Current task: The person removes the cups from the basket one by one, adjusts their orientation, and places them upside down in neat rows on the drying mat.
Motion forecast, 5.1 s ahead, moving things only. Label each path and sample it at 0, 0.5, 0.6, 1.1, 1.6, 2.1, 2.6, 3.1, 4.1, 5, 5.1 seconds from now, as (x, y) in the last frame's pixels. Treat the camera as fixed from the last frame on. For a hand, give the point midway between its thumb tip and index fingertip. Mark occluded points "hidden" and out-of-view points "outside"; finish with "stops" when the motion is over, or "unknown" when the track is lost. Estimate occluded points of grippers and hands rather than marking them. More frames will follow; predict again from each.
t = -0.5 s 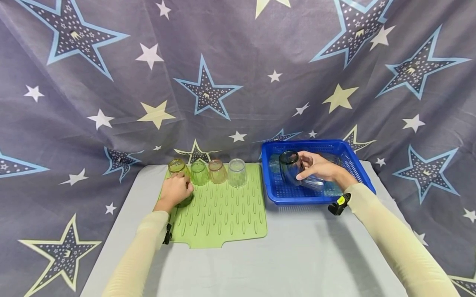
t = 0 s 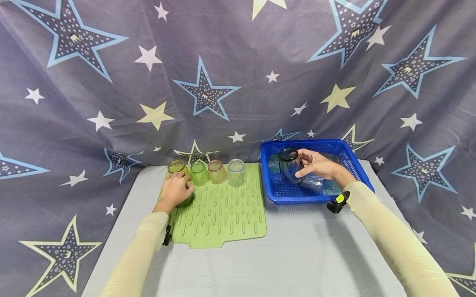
dark smoky glass cup: (290, 165) (287, 163) (285, 163) (279, 165) (274, 164) (273, 163) (272, 164) (268, 164) (255, 164) (233, 171) (229, 172)
left hand: (186, 181) (205, 167) (210, 164) (235, 153) (258, 146) (275, 147) (276, 149) (268, 146) (256, 149) (230, 156) (226, 157)
right hand: (288, 166) (285, 165) (284, 165) (277, 164) (269, 164) (264, 166) (262, 161) (260, 160) (268, 157) (292, 167) (292, 166)

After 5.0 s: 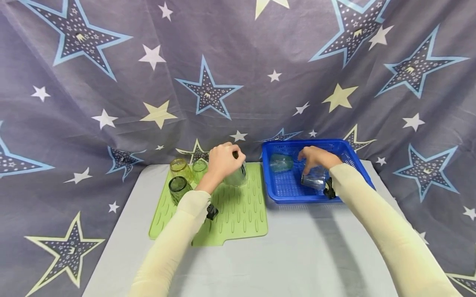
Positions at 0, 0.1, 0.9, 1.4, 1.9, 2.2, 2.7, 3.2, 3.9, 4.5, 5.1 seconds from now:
dark smoky glass cup: (235, 169) (231, 170) (215, 181) (211, 186) (210, 188) (209, 189) stops
left hand: (232, 155) (228, 156) (216, 164) (212, 168) (211, 173) (210, 176) (209, 177) stops
right hand: (294, 167) (294, 166) (302, 174) (305, 178) stops

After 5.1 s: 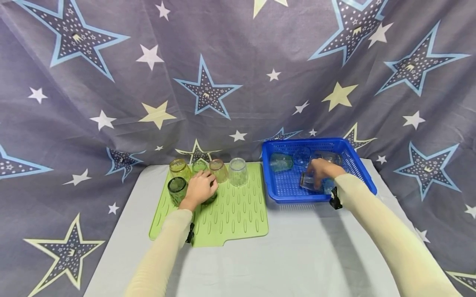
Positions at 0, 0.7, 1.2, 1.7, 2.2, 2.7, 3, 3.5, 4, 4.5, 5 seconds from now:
pale amber glass cup: (311, 181) (306, 172) (300, 158) (295, 151) (291, 151) (289, 155) (287, 156) (285, 158) (282, 158) (273, 156) (270, 160)
left hand: (210, 180) (211, 180) (210, 180) (210, 180) (210, 179) (210, 179) (210, 179) (211, 179) (217, 171) (245, 145) (269, 141)
right hand: (305, 180) (300, 170) (296, 156) (293, 150) (287, 150) (285, 154) (284, 156) (282, 157) (279, 157) (271, 154) (264, 160)

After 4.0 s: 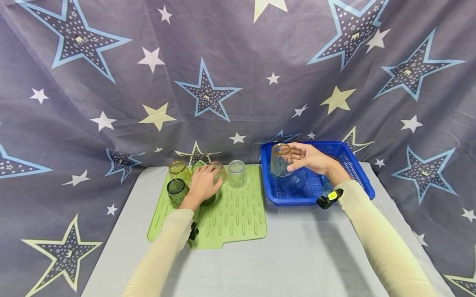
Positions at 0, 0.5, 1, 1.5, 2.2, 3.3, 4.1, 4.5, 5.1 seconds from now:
pale amber glass cup: (281, 160) (272, 159) (270, 162) (270, 163) (266, 164) (240, 170) (231, 178) (230, 181) (227, 187)
left hand: (216, 172) (244, 147) (269, 144) (270, 150) (262, 149) (239, 158) (228, 168) (228, 171) (227, 177)
right hand: (278, 159) (270, 157) (263, 162) (261, 163) (257, 162) (290, 156) (290, 170) (292, 172) (290, 175)

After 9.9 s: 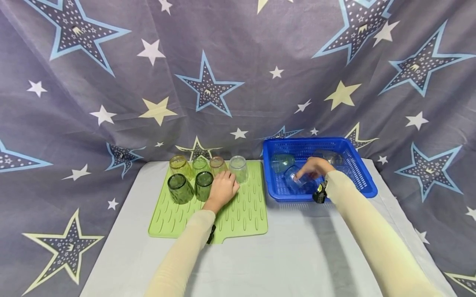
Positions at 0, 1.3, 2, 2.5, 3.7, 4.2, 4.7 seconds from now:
clear bluish glass cup: (297, 179) (296, 164) (290, 155) (285, 154) (283, 156) (281, 157) (275, 159)
left hand: (229, 179) (229, 179) (229, 179) (229, 179) (229, 181) (233, 177) (246, 154)
right hand: (292, 174) (295, 161) (291, 152) (285, 151) (285, 153) (282, 154) (277, 156)

